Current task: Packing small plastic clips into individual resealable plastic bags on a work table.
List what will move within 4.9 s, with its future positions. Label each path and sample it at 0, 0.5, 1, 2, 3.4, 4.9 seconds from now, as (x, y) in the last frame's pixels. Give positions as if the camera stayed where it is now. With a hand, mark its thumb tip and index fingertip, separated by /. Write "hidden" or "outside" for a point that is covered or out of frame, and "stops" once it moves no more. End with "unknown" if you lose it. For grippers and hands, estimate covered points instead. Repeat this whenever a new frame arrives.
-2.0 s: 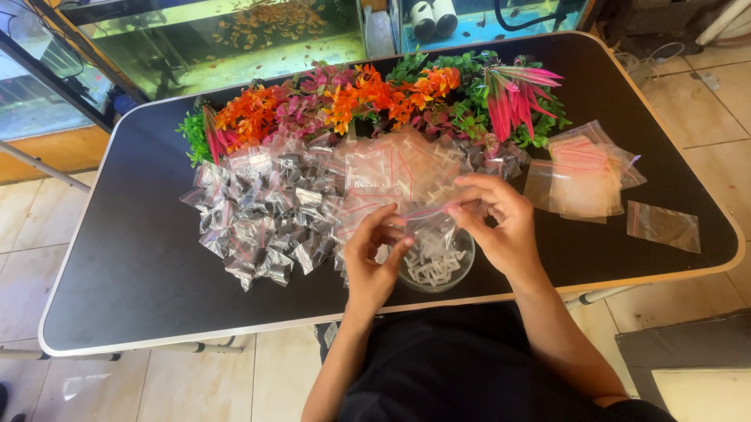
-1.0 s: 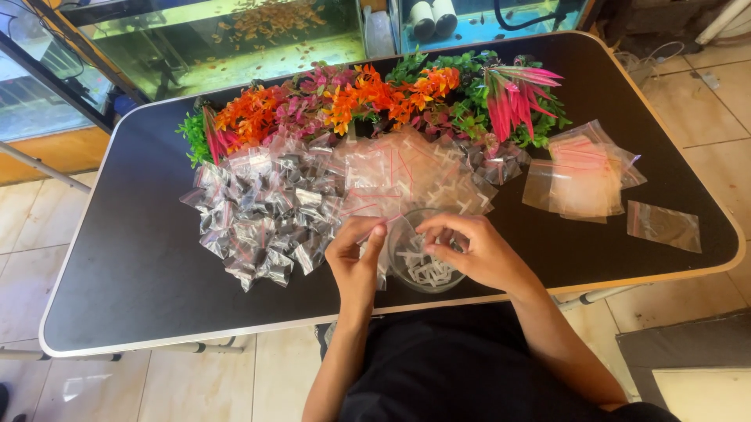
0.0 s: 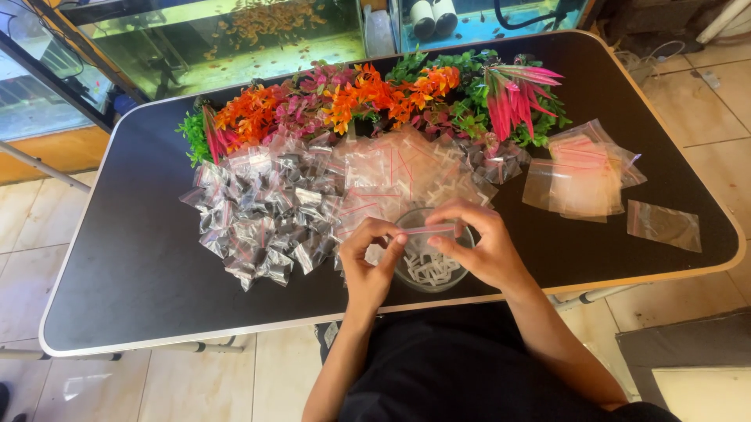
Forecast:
clear zip bag with red seal: (425, 238) (431, 247) (433, 249) (358, 234) (353, 221) (353, 221)
clear zip bag with red seal: (664, 225) (664, 225) (664, 225) (664, 225) (436, 225) (414, 234)
left hand: (409, 234)/(404, 233) (419, 242)/(414, 245) (419, 245)/(413, 250) (328, 216)/(332, 222) (433, 246)/(418, 211) (420, 236)/(409, 233)
right hand: (428, 238)/(424, 223) (416, 246)/(413, 241) (421, 249)/(419, 248) (574, 200)/(578, 189) (475, 220)/(475, 180) (430, 248)/(417, 239)

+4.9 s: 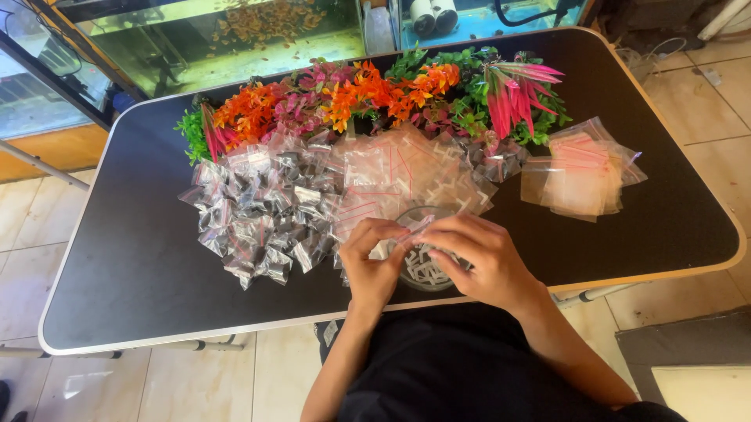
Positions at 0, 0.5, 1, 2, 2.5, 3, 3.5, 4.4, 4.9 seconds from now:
clear zip bag with red seal: (413, 234) (410, 234) (411, 231) (427, 232) (420, 233) (411, 240) (406, 246) (380, 237) (380, 241)
left hand: (420, 235)/(408, 232) (412, 234)/(410, 233) (431, 245)/(418, 210) (414, 236)/(415, 229) (420, 248)/(417, 214) (435, 269)/(423, 210) (436, 270)/(425, 219) (412, 252)/(389, 208) (419, 259)/(397, 213)
right hand: (429, 248)/(416, 239) (426, 256)/(414, 240) (429, 265)/(430, 257) (445, 252)/(434, 227) (448, 239)/(433, 217) (433, 271)/(441, 265) (430, 281)/(429, 268) (435, 239)/(425, 238) (426, 260)/(421, 258)

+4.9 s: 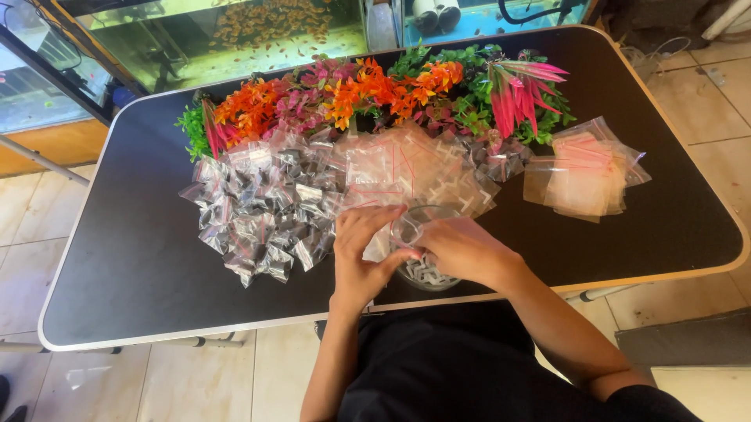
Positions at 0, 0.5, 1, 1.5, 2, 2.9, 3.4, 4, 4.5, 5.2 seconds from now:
clear zip bag with red seal: (385, 238) (390, 238) (399, 240) (403, 239) (417, 231) (403, 232) (423, 232) (433, 241) (434, 244) (417, 244)
small white plastic clip: hidden (437, 225) (423, 230) hidden hidden (411, 249) hidden hidden hidden hidden
left hand: (424, 257)/(401, 210) (424, 252)/(400, 205) (437, 260)/(408, 203) (429, 261)/(404, 204) (384, 233)/(417, 198) (377, 218)/(377, 216) (414, 231)/(409, 222) (416, 234)/(414, 237) (417, 239)/(415, 243) (389, 232)/(389, 239)
right hand: (429, 257)/(424, 256) (435, 231)/(434, 217) (426, 228)/(426, 213) (432, 220)/(427, 206) (425, 226)/(425, 197) (427, 251)/(426, 250) (433, 224)/(431, 217) (421, 237)/(417, 233) (423, 243)/(421, 243) (461, 223)/(462, 221)

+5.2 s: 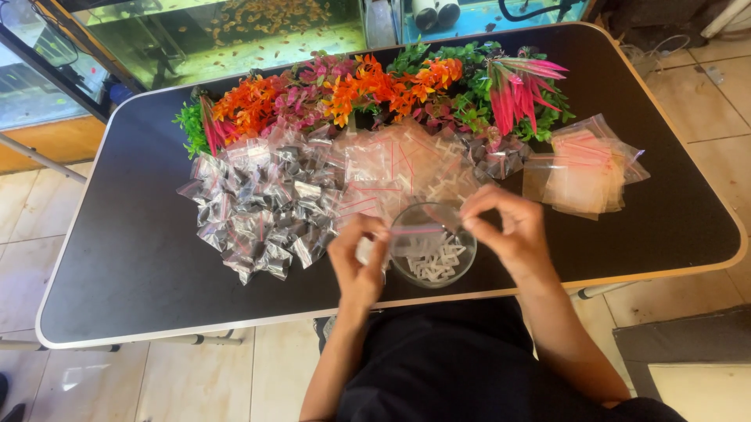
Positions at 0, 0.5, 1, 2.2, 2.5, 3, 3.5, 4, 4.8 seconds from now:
clear zip bag with red seal: (415, 240) (370, 226) (362, 219) stops
clear zip bag with red seal: (550, 181) (550, 181) (549, 181) (436, 224) (420, 230) (436, 245) (432, 242) (429, 232) (419, 242)
left hand: (388, 229)/(388, 236) (340, 207)/(343, 209) (334, 213)/(333, 189) (424, 240)/(431, 228) (422, 234)/(426, 233) (432, 241)/(433, 237) (431, 240)/(430, 237) (428, 238)/(421, 236) (441, 245)/(436, 224)
right hand: (460, 220)/(461, 218) (567, 206)/(577, 190) (587, 193)/(585, 182) (469, 247)/(465, 252) (439, 258)/(435, 230) (438, 242)/(434, 232) (434, 239)/(433, 236) (432, 249)/(420, 245) (433, 269)/(419, 241)

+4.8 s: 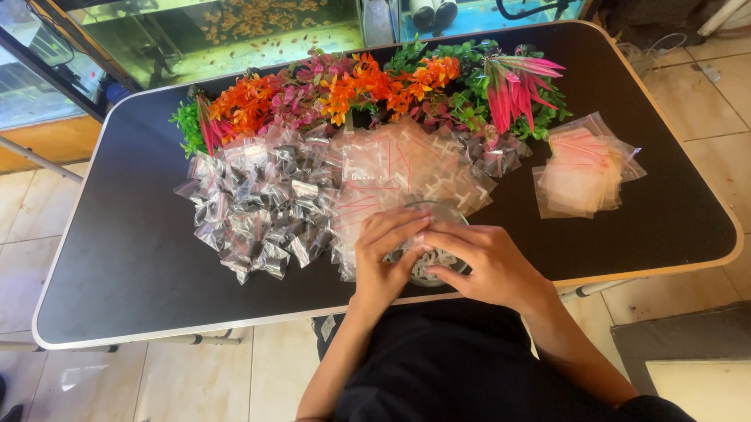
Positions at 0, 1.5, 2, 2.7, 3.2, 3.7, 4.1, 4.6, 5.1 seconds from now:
clear zip bag with red seal: (413, 238) (379, 236) (376, 236) (379, 236) (392, 238) (414, 250) (418, 239) (423, 235) (424, 239)
small white plastic clip: hidden hidden hidden (431, 213) (422, 232) hidden hidden hidden hidden
left hand: (437, 243)/(431, 221) (414, 257)/(392, 210) (413, 262)/(390, 206) (416, 256)/(390, 203) (426, 261)/(402, 206) (417, 247)/(408, 205) (413, 230)/(407, 224) (419, 232)/(415, 228) (412, 232)/(411, 235)
right hand: (429, 266)/(415, 239) (439, 230)/(428, 217) (419, 263)/(421, 249) (441, 214)/(431, 216) (425, 233)/(417, 230) (429, 226)/(422, 215) (440, 221)/(440, 211) (421, 231)/(417, 205) (415, 235)/(408, 210)

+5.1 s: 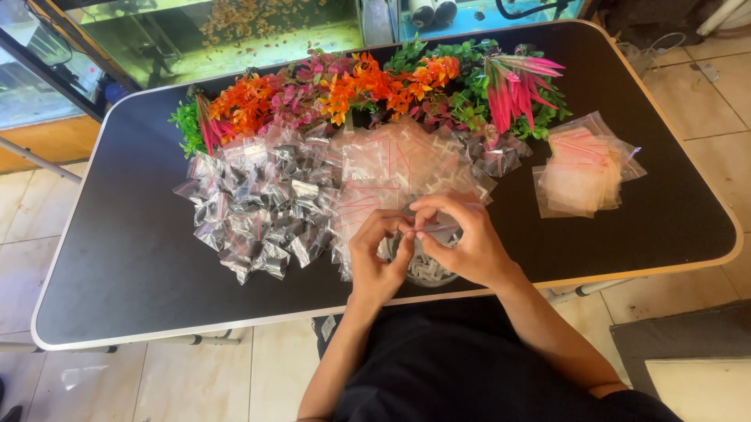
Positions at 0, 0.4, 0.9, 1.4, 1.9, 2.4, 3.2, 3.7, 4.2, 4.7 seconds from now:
clear zip bag with red seal: (432, 234) (430, 235) (359, 220) (364, 222) (360, 213) stops
clear zip bag with red seal: (563, 192) (563, 192) (565, 190) (567, 189) (557, 174) (455, 199) (417, 236) (410, 237) (405, 239) (406, 243)
left hand: (414, 230)/(413, 233) (413, 230)/(411, 235) (350, 216)/(353, 224) (339, 208)/(341, 211) (336, 213)/(352, 209) (403, 227)/(398, 213) (426, 238)/(410, 234) (421, 233)/(419, 225) (430, 259)/(426, 210) (431, 260)/(422, 217)
right hand: (417, 233)/(410, 208) (422, 236)/(427, 218) (490, 204)/(515, 194) (572, 208)/(575, 203) (567, 189)/(557, 179) (485, 211)/(476, 209) (438, 246)/(429, 236) (423, 258)/(417, 242) (428, 273)/(421, 251) (421, 278)/(422, 256)

